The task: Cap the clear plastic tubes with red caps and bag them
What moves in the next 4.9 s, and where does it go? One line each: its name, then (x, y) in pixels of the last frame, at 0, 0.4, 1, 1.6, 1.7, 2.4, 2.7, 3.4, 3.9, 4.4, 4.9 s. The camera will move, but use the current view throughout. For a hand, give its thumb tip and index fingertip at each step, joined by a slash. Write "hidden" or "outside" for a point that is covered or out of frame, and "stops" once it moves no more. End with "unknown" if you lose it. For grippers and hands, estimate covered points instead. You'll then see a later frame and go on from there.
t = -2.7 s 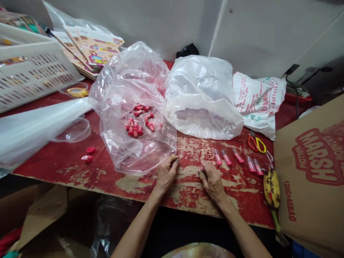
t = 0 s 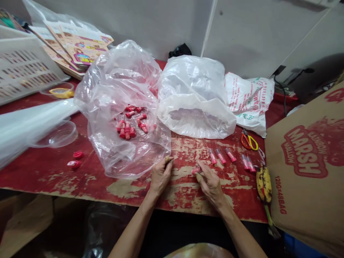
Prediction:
clear tube with red cap: (197, 171) (201, 172) (199, 173) (196, 174) (197, 173) hidden hidden (205, 170) (199, 169) (203, 172) (198, 170)
right hand: (197, 175)/(194, 163) (203, 172)/(204, 162) (200, 175)/(194, 162) (203, 174)/(202, 163) (203, 173)/(202, 163) (200, 173)/(194, 162) (197, 173)/(191, 162) (204, 172)/(209, 163) (198, 172)/(198, 163) (206, 172)/(207, 160) (200, 174)/(197, 168)

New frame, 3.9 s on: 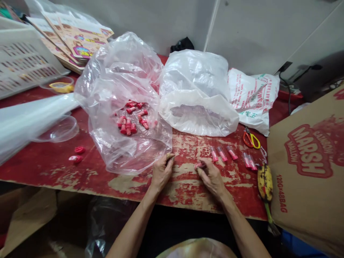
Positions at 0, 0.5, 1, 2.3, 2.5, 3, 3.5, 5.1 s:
clear tube with red cap: (200, 166) (204, 169) (200, 167) (181, 177) (178, 180) (175, 179) (178, 180) (178, 185)
clear tube with red cap: (214, 154) (214, 154) (214, 154) hidden hidden (181, 176) (183, 179) (184, 182)
clear tube with red cap: (223, 154) (223, 154) (223, 154) (223, 154) (223, 154) hidden hidden (191, 185)
clear tube with red cap: (232, 153) (232, 153) (232, 153) (232, 153) (232, 153) (232, 153) (232, 153) (218, 154)
left hand: (172, 159)/(175, 155) (172, 159)/(175, 155) (178, 159)/(179, 156) (188, 176)/(186, 171) (189, 176)/(188, 172) (189, 178)/(183, 170) (188, 179)/(185, 173) (194, 182)/(190, 172)
right hand: (200, 169)/(199, 160) (208, 169)/(209, 157) (201, 171)/(199, 165) (204, 163)/(201, 155) (203, 165)/(200, 158) (216, 157)/(214, 151) (210, 161)/(207, 153) (223, 154)/(223, 144)

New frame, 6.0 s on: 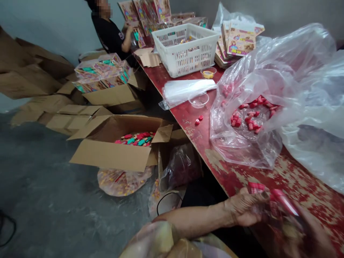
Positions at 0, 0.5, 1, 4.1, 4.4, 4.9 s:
clear plastic bag of capped tubes: (181, 167) (181, 167) (181, 167) (172, 170) (164, 162) (170, 158)
left hand: (271, 197)/(271, 194) (207, 179)/(204, 168) (171, 177)/(168, 175) (147, 160)/(148, 165) (138, 145)/(139, 150) (178, 173)/(182, 161)

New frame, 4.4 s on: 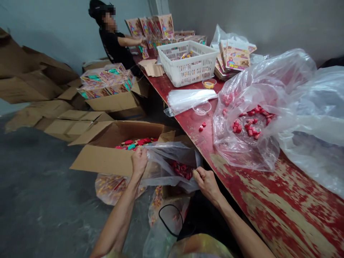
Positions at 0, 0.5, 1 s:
left hand: (145, 151)/(146, 156) (184, 177)/(187, 166) (180, 178)/(180, 179)
right hand: (195, 172)/(199, 183) (201, 171)/(199, 175) (184, 173)/(182, 168)

